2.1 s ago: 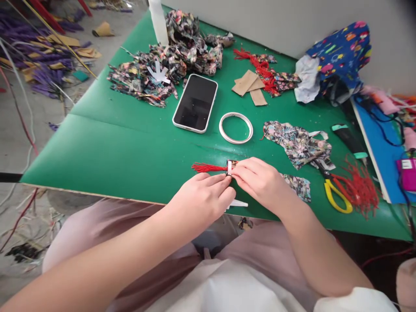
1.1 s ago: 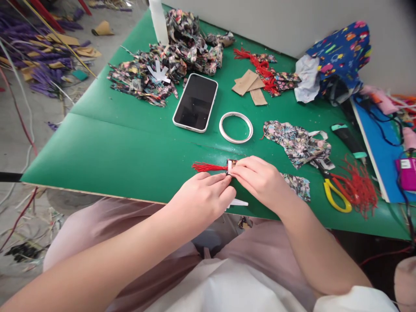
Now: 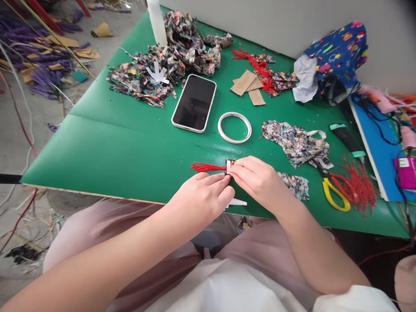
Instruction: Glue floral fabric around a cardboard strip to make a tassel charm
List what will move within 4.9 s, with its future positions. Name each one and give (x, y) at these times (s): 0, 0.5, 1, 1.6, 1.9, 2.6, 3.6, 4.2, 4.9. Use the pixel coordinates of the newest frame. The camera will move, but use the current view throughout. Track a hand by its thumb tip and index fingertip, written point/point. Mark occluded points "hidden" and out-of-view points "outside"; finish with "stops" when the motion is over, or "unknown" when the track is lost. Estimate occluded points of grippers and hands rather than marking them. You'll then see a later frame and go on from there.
small glue bottle with yellow label: (230, 201) (230, 201) (230, 201) (230, 200) (230, 197) (228, 194) (234, 189) (316, 152) (333, 177)
small white tape backing strip: (228, 166) (228, 166) (228, 165) (236, 157) (241, 152) (242, 141) hidden hidden hidden
left hand: (230, 197)/(224, 196) (230, 196)/(224, 196) (227, 195)/(224, 197) (226, 195)/(226, 196) (226, 194)/(228, 193) (229, 191)/(227, 192) (248, 191)/(244, 185) (299, 166)/(341, 135) (314, 144)/(325, 140)
right hand: (234, 174)/(229, 174) (235, 174)/(230, 174) (234, 167)/(232, 173) (242, 155)/(241, 160) (246, 151)/(243, 156) (241, 160)/(228, 162) (249, 139)/(237, 146) (356, 121)/(326, 126) (298, 189)/(326, 100)

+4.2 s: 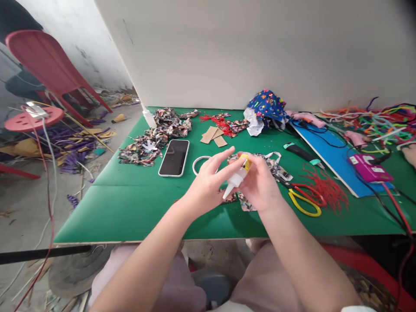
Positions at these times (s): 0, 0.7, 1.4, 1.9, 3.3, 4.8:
small glue bottle with yellow label: (238, 175) (231, 190) (223, 192) (221, 194) (251, 193) (249, 193)
left hand: (235, 186)/(244, 163) (214, 176)/(218, 173) (213, 181)/(217, 182) (210, 179)/(214, 181) (221, 195)/(231, 197) (220, 184)/(218, 183)
right hand: (248, 154)/(238, 160) (220, 202)/(213, 154) (217, 190)/(213, 157) (217, 196)/(209, 158) (227, 201)/(233, 193) (240, 179)/(250, 168)

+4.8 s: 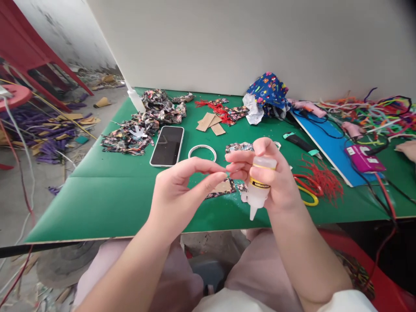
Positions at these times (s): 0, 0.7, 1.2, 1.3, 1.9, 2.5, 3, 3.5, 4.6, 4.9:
small glue bottle with yellow label: (259, 185) (260, 187) (257, 186) (256, 187) (256, 185) (236, 178) (198, 164) (200, 163) (199, 167) (200, 166)
left hand: (224, 175)/(222, 173) (216, 171)/(214, 171) (208, 170)/(214, 171) (208, 169)/(212, 172) (209, 170)/(213, 173) (207, 163)/(208, 165) (180, 155)/(180, 156) (184, 160)/(185, 162) (183, 157)/(184, 160) (183, 156)/(186, 158)
right hand: (248, 168)/(260, 157) (244, 181)/(256, 158) (236, 186)/(250, 164) (234, 186)/(247, 164) (238, 180)/(253, 158) (223, 170)/(230, 152) (186, 159)/(189, 145) (188, 159)/(192, 146) (189, 167)/(187, 149) (190, 165)/(191, 147)

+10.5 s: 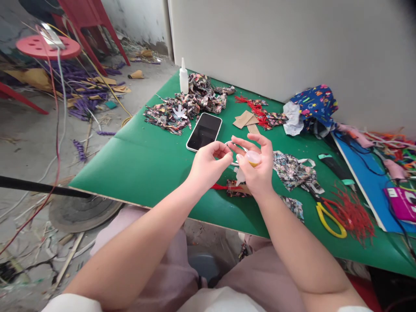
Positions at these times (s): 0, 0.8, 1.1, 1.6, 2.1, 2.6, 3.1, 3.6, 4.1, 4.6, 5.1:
small glue bottle with yellow label: (250, 163) (248, 163) (249, 163) (250, 162) (249, 160) (249, 161) (253, 162) (263, 164) (274, 167) (280, 167) (279, 168)
left hand: (231, 156)/(231, 158) (232, 151)/(230, 153) (232, 152)/(230, 154) (235, 148)/(231, 153) (229, 157)/(220, 167) (237, 206)/(232, 205) (238, 204)/(234, 204) (239, 204)/(234, 205) (240, 203)/(235, 204) (240, 203)/(236, 204) (244, 209)/(243, 208)
right hand: (237, 156)/(249, 139) (236, 158)/(247, 140) (236, 158)/(248, 140) (238, 156)/(250, 139) (239, 152)/(251, 137) (239, 154)/(250, 138) (243, 156)/(254, 139) (252, 158)/(265, 143) (263, 160)/(276, 145) (270, 159)/(284, 145) (267, 162)/(280, 148)

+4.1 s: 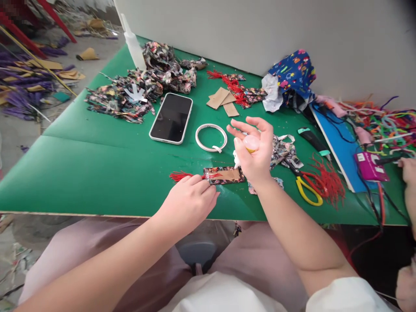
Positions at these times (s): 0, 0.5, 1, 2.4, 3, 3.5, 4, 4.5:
small glue bottle with yellow label: (248, 147) (255, 146) (253, 148) (258, 150) (255, 152) (257, 152) (260, 160) (258, 169)
left hand: (218, 192)/(214, 193) (218, 192)/(214, 193) (222, 198)/(223, 197) (240, 136)/(239, 136) (240, 133)/(239, 136) (240, 137)/(238, 139) (236, 138)/(234, 141) (230, 138)/(229, 141)
right hand: (236, 142)/(248, 122) (244, 139)/(258, 121) (240, 143)/(253, 124) (242, 144)/(261, 123) (239, 145)/(257, 125) (241, 145)/(260, 124) (244, 154)/(262, 134) (243, 162)/(260, 143)

